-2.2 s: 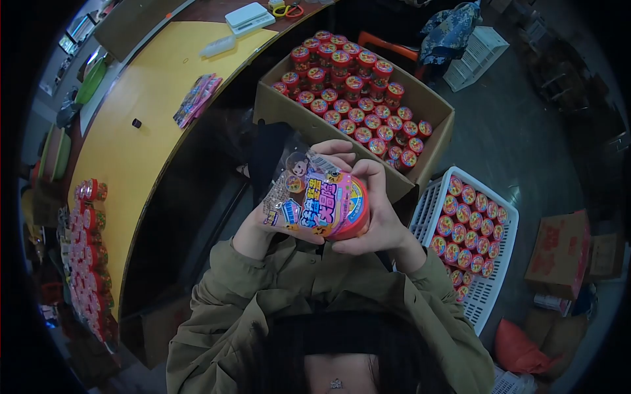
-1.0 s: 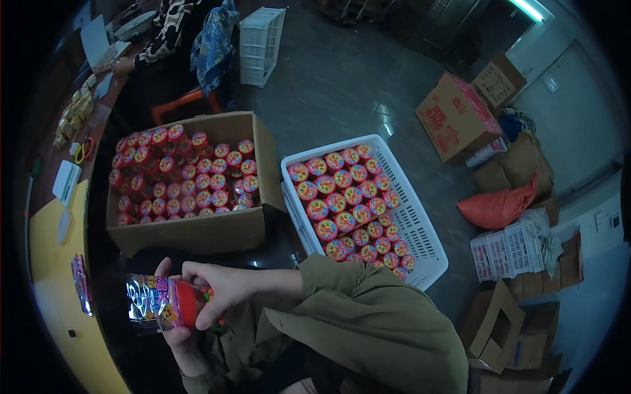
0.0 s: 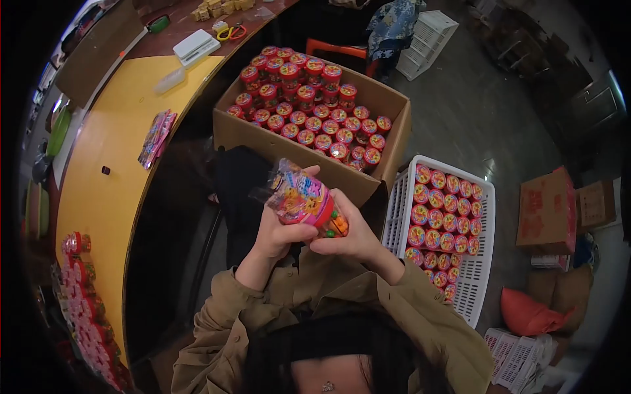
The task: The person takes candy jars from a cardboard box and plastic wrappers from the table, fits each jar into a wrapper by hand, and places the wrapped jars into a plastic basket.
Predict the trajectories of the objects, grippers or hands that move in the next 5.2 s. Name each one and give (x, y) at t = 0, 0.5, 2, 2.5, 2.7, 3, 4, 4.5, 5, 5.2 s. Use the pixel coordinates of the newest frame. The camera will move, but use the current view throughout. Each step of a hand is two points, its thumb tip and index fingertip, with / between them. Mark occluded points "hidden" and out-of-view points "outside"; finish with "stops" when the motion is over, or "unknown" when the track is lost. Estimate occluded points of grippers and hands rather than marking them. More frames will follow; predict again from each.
red-lidded candy jar: (322, 214) (316, 211) (331, 182) (340, 172) (342, 165) (338, 172) (410, 219) (437, 262) (429, 256) (429, 255)
pink printed plastic wrapper: (294, 195) (292, 196) (318, 191) (331, 179) (333, 173) (331, 178) (388, 223) (425, 268) (425, 268) hidden
left hand: (314, 231)/(310, 172) (313, 224)/(306, 169) (332, 207)/(323, 162) (325, 175)/(323, 163) (325, 171)/(325, 160) (330, 170)/(333, 162) (359, 239)/(367, 184) (283, 191)/(285, 168) (183, 144)/(177, 129) (166, 118)/(143, 107)
right hand: (314, 246)/(310, 195) (314, 232)/(315, 200) (340, 189)/(328, 185) (342, 192)/(340, 180) (343, 188)/(342, 176) (333, 197)/(338, 178) (411, 225)/(399, 221) (435, 270)/(430, 268) (430, 268)/(425, 268) (433, 260)/(448, 251)

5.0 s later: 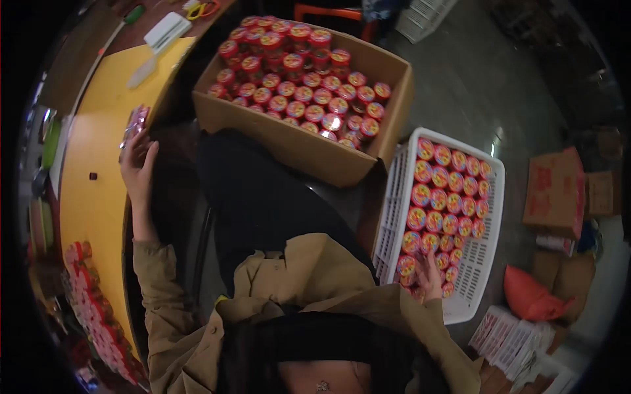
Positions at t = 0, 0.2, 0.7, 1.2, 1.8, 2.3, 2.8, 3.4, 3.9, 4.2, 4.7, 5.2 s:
red-lidded candy jar: (339, 63) (339, 63) (340, 61) (340, 47) (300, 156) (303, 171) (291, 176) (275, 202) (273, 200) (271, 194) (269, 218) (263, 228)
pink printed plastic wrapper: hidden hidden (137, 140) (126, 125) (223, 139) (246, 170) (231, 169) (230, 187) (231, 186) (227, 186) (229, 201) (228, 206)
left hand: (152, 145)/(144, 130) (136, 117)/(113, 111) (125, 145)/(119, 143) (122, 138)/(121, 146) (194, 152)/(202, 161) (213, 177)/(218, 172) (200, 190)/(209, 182) (222, 214)/(204, 144) (238, 238)/(190, 136) (236, 232)/(166, 130) (233, 265)/(248, 156) (229, 270)/(248, 149)
right hand: (431, 252)/(426, 251) (434, 246)/(451, 236) (318, 60)/(337, 49) (320, 41)/(333, 37) (300, 167)/(261, 137) (291, 209)/(279, 148) (266, 225)/(286, 149) (267, 236)/(259, 161) (263, 233)/(259, 168) (255, 232)/(260, 161) (250, 259)/(273, 169) (253, 269)/(259, 168)

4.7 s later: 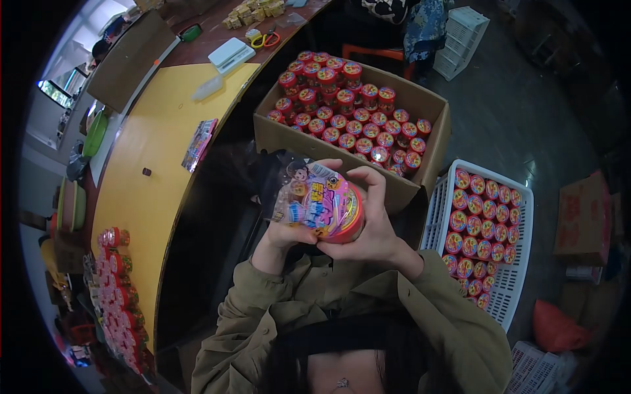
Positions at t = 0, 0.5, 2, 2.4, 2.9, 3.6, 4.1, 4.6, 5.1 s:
red-lidded candy jar: (341, 213) (339, 218) (358, 199) (406, 233) (488, 276) (480, 270) stops
pink printed plastic wrapper: (308, 197) (306, 201) (353, 211) (390, 237) (479, 280) hidden hidden hidden hidden
left hand: (316, 239)/(331, 160) (314, 241)/(330, 156) (371, 225)/(360, 187) (399, 249)/(402, 210) (345, 218)/(344, 178) (214, 142)/(200, 126) (195, 133)/(191, 136) (185, 140)/(186, 143) (186, 136)/(185, 137)
right hand: (321, 246)/(353, 170) (326, 251)/(340, 169) (412, 211)/(373, 182) (421, 229)/(405, 217) (493, 279)/(492, 279) (494, 251)/(504, 253) (387, 167)/(377, 143) (386, 166)/(382, 142) (377, 151)/(398, 147)

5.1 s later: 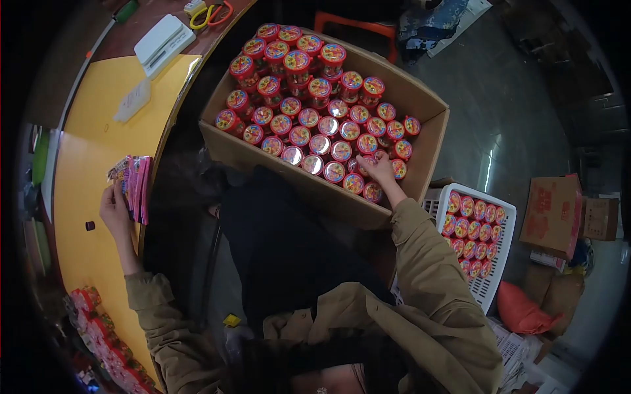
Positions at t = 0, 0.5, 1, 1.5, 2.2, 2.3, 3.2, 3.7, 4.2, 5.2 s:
red-lidded candy jar: (367, 164) (372, 169) (360, 172) (393, 254) (374, 346) (375, 354) (367, 375) (373, 376) outside (359, 344)
pink printed plastic wrapper: (124, 179) (110, 190) (109, 216) (332, 265) (344, 378) outside outside (342, 389) outside (352, 329)
left hand: (117, 182)/(118, 180) (105, 188)/(99, 192) (88, 214)/(98, 182) (320, 263)/(332, 226) (320, 384)/(308, 373) outside/(309, 392) outside (324, 393)/outside outside/(362, 351) (348, 367)/(354, 287)
right hand: (358, 161)/(382, 152) (374, 179)/(377, 151) (352, 186)/(363, 157) (388, 290)/(399, 209) (356, 354)/(378, 339) (357, 364)/(378, 344) (347, 378)/(367, 375) (355, 389)/(386, 356) outside/(385, 341) (416, 346)/(360, 309)

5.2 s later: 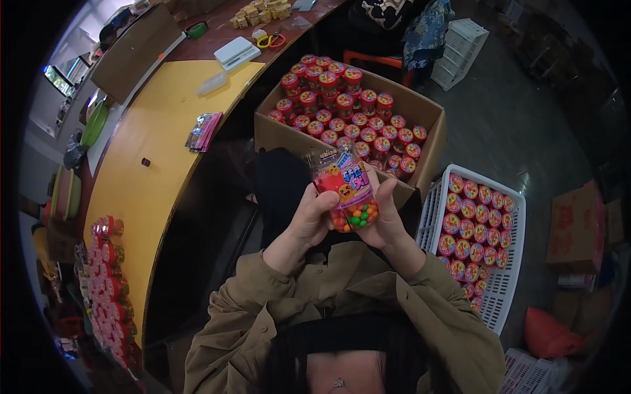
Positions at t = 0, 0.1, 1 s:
red-lidded candy jar: (347, 199) (350, 203) (364, 198)
pink printed plastic wrapper: (341, 179) (343, 183) (358, 208)
left hand: (332, 194)/(348, 166) (340, 200)/(351, 183) (370, 224)/(362, 190)
right hand: (389, 178)/(348, 167) (396, 169)/(352, 165) (387, 196)/(365, 195)

